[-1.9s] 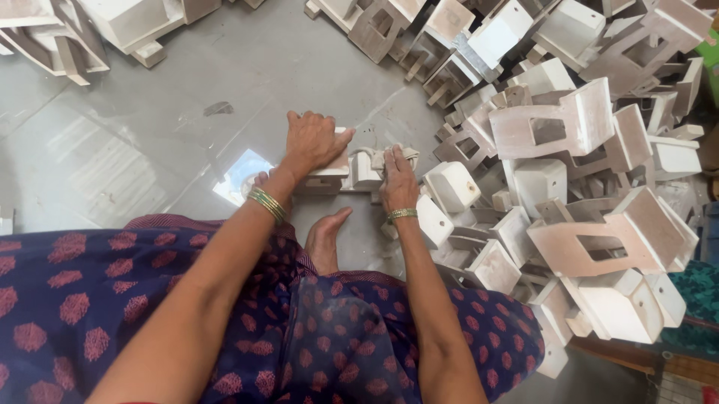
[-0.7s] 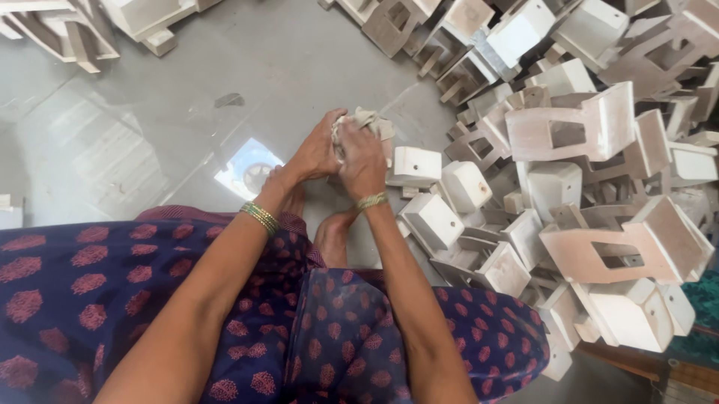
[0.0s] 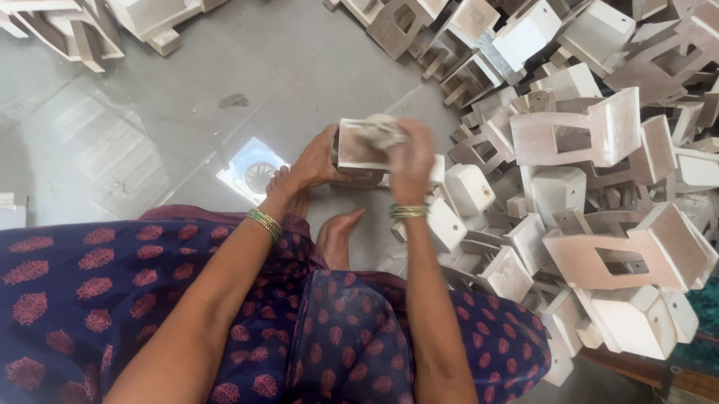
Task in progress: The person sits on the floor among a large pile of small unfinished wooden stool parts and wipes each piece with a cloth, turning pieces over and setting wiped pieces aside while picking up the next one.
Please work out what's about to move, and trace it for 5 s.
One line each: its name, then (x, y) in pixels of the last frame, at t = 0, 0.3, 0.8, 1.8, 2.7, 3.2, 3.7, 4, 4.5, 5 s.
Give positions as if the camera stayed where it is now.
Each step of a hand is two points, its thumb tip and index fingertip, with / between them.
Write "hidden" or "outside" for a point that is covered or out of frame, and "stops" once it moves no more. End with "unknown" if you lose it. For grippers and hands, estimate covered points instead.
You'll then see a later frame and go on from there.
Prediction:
crumpled wiping cloth: (382, 132) (346, 140) (353, 138) (345, 136) (387, 147) (405, 142) (350, 183) (336, 127) (332, 101) (351, 123)
wooden frame with white block: (380, 157) (385, 159) (390, 161) (390, 160) (380, 157) (387, 138) (387, 128) (387, 128) (379, 144) (380, 147)
left hand: (354, 178)/(344, 127) (357, 177)/(362, 135) (353, 175)/(350, 129) (353, 177)/(348, 122) (344, 180)/(337, 127) (369, 174)/(335, 127) (342, 174)/(334, 128) (347, 101)/(341, 116) (336, 114)/(343, 105) (350, 137)/(347, 141)
right hand: (399, 144)/(400, 127) (357, 152)/(351, 125) (366, 153)/(369, 121) (352, 150)/(349, 122) (397, 163)/(394, 157) (415, 151)/(423, 140) (363, 179)/(366, 171) (349, 136)/(362, 114) (372, 145)/(381, 122) (383, 142)/(384, 131)

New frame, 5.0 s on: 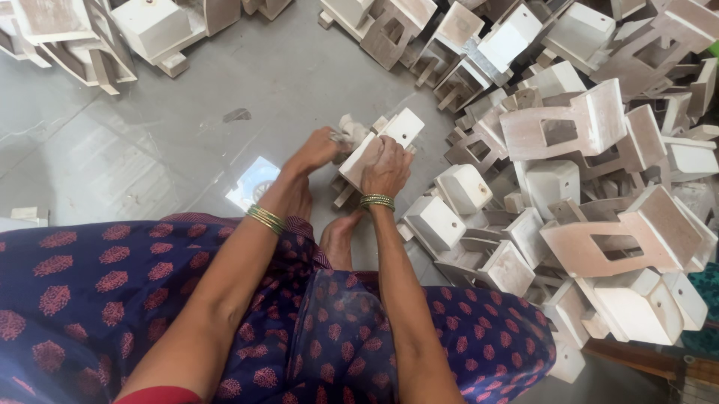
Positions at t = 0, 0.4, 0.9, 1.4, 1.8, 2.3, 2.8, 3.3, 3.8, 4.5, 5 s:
crumpled wiping cloth: (351, 132) (360, 130) (344, 165) (328, 155) (322, 161) (367, 201) (359, 191) (381, 167) (348, 210) (341, 213) (333, 198)
wooden frame with white block: (379, 153) (383, 150) (383, 137) (377, 146) (372, 147) (408, 138) (424, 150) (429, 153) stops
wooden frame with white block: (175, 22) (175, 22) (175, 22) (175, 22) (175, 22) (175, 22) (175, 22) (175, 22) (175, 22) (192, 2) (239, 70)
wooden frame with dusty top: (74, 31) (74, 31) (74, 31) (74, 31) (74, 31) (74, 31) (74, 31) (74, 31) (74, 31) (60, 20) (112, 65)
left hand: (350, 145)/(347, 150) (359, 144)/(362, 141) (333, 131)/(330, 132) (320, 133)/(319, 137) (325, 125)/(322, 126) (373, 177)/(369, 175) (355, 161)/(352, 160) (398, 133)/(384, 143) (185, 37)/outside (164, 72)/(135, 47) (226, 114)/(206, 96)
right hand: (381, 148)/(382, 137) (381, 142)/(383, 134) (384, 127)/(388, 123) (370, 129)/(381, 123) (369, 130)/(377, 126) (367, 157)/(409, 112) (409, 183)/(429, 128) (374, 174)/(387, 150) (351, 207)/(352, 193) (347, 213)/(346, 202) (339, 200)/(341, 188)

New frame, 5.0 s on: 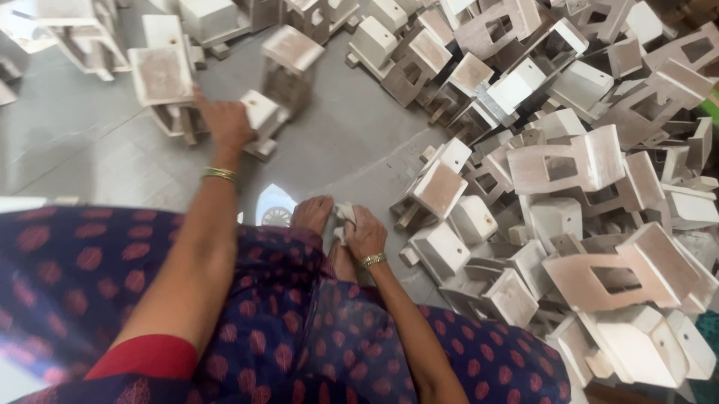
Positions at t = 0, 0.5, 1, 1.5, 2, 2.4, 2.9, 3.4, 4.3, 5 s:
crumpled wiping cloth: (344, 220) (349, 234) (394, 183) (381, 171) (377, 168) (351, 172) (341, 172) (317, 138) (295, 144) (309, 154)
wooden frame with white block: (275, 92) (336, 158) (344, 177) (349, 180) stops
left hand: (253, 134)/(238, 116) (292, 167)/(295, 147) (320, 182)/(320, 153) (316, 191)/(321, 166) (312, 193)/(319, 165) (314, 192)/(320, 163) (314, 195)/(322, 160) (328, 141)/(323, 137) (288, 158)/(289, 141) (315, 167)/(304, 147)
right hand: (349, 221)/(352, 211) (352, 240)/(353, 221) (404, 167)/(417, 156) (388, 180)/(395, 163) (387, 178)/(394, 159) (358, 184)/(359, 161) (347, 177)/(347, 150) (397, 163)/(400, 153) (364, 169)/(387, 153) (363, 169)/(386, 153)

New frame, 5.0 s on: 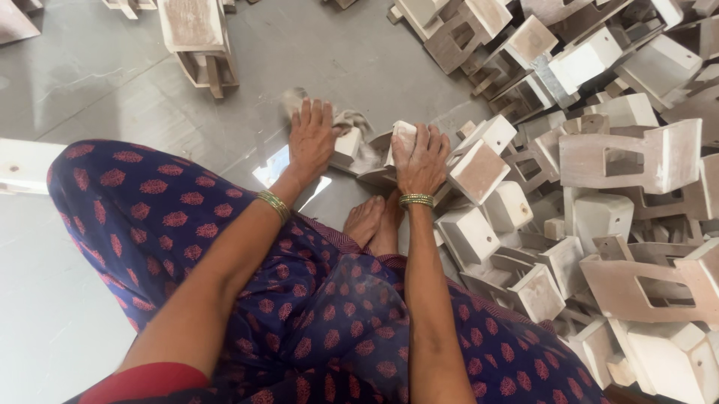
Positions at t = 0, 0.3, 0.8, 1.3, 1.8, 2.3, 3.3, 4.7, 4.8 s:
crumpled wiping cloth: (337, 118) (327, 121) (313, 112) (413, 127) (394, 134) (415, 139) (383, 124) (363, 196) (376, 169)
wooden frame with white block: (376, 154) (372, 155) (369, 152) (358, 148) (371, 152) (356, 134) (342, 122) stops
left hand: (342, 133)/(332, 110) (365, 172)/(366, 138) (316, 110)/(303, 110) (390, 114)/(400, 131) (339, 158)/(343, 120) (319, 115)/(316, 82) (354, 116)/(350, 121) (353, 111)/(338, 128) (354, 112)/(337, 129)
right hand: (393, 140)/(419, 125) (393, 139)/(418, 124) (392, 140)/(418, 126) (409, 141)/(421, 119) (389, 160)/(396, 132) (413, 142)/(426, 123) (387, 129)/(383, 123) (366, 180)/(362, 168) (377, 160)/(374, 143)

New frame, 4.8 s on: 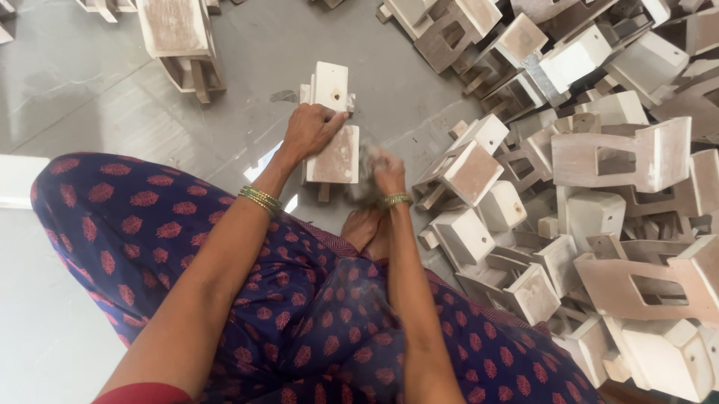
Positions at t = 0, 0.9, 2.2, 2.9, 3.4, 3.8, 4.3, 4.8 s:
crumpled wiping cloth: (368, 171) (361, 195) (359, 172) (387, 156) (354, 177) (356, 177) stops
wooden frame with white block: (330, 128) (332, 129) (319, 120) (303, 122) stops
left hand: (345, 113)/(329, 131) (347, 114)/(333, 131) (338, 98)/(319, 126) (339, 110)/(335, 120) (337, 111)/(332, 118) (335, 110)/(333, 119) (336, 112)/(333, 120) (335, 108)/(338, 117)
right hand: (370, 161)/(366, 144) (345, 160)/(350, 145) (361, 164)/(369, 158) (392, 160)/(398, 150) (365, 160)/(370, 149) (355, 160)/(353, 147) (359, 164)/(356, 151) (363, 164)/(365, 163)

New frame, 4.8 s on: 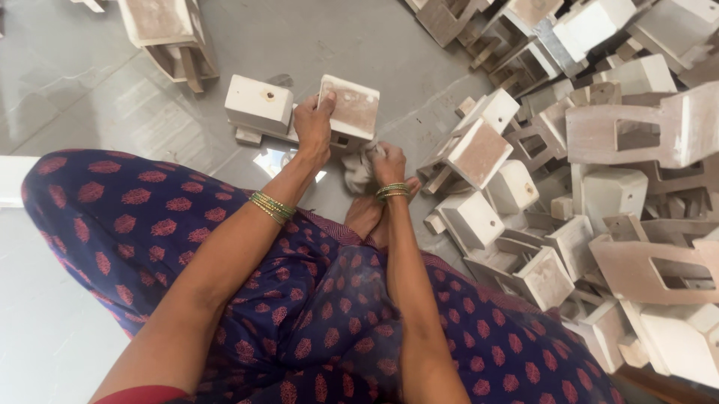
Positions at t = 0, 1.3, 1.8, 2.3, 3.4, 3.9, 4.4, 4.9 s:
crumpled wiping cloth: (361, 167) (362, 160) (350, 162) (382, 141) (403, 135) (407, 129) (398, 150) (352, 156)
wooden frame with white block: (303, 112) (333, 118) (340, 122) (355, 120) (355, 117) stops
left hand: (335, 90)/(338, 100) (310, 133)/(310, 99) (326, 142)/(314, 108) (343, 152)/(331, 119) (342, 149)/(331, 121) (342, 152)/(331, 122) (344, 149)/(331, 119) (345, 151)/(326, 118)
right hand: (367, 148)/(370, 147) (350, 168)/(368, 150) (368, 145)/(372, 135) (373, 142)/(393, 122) (400, 132)/(422, 117) (398, 124)/(415, 108) (384, 135)/(400, 117) (348, 144)/(352, 139)

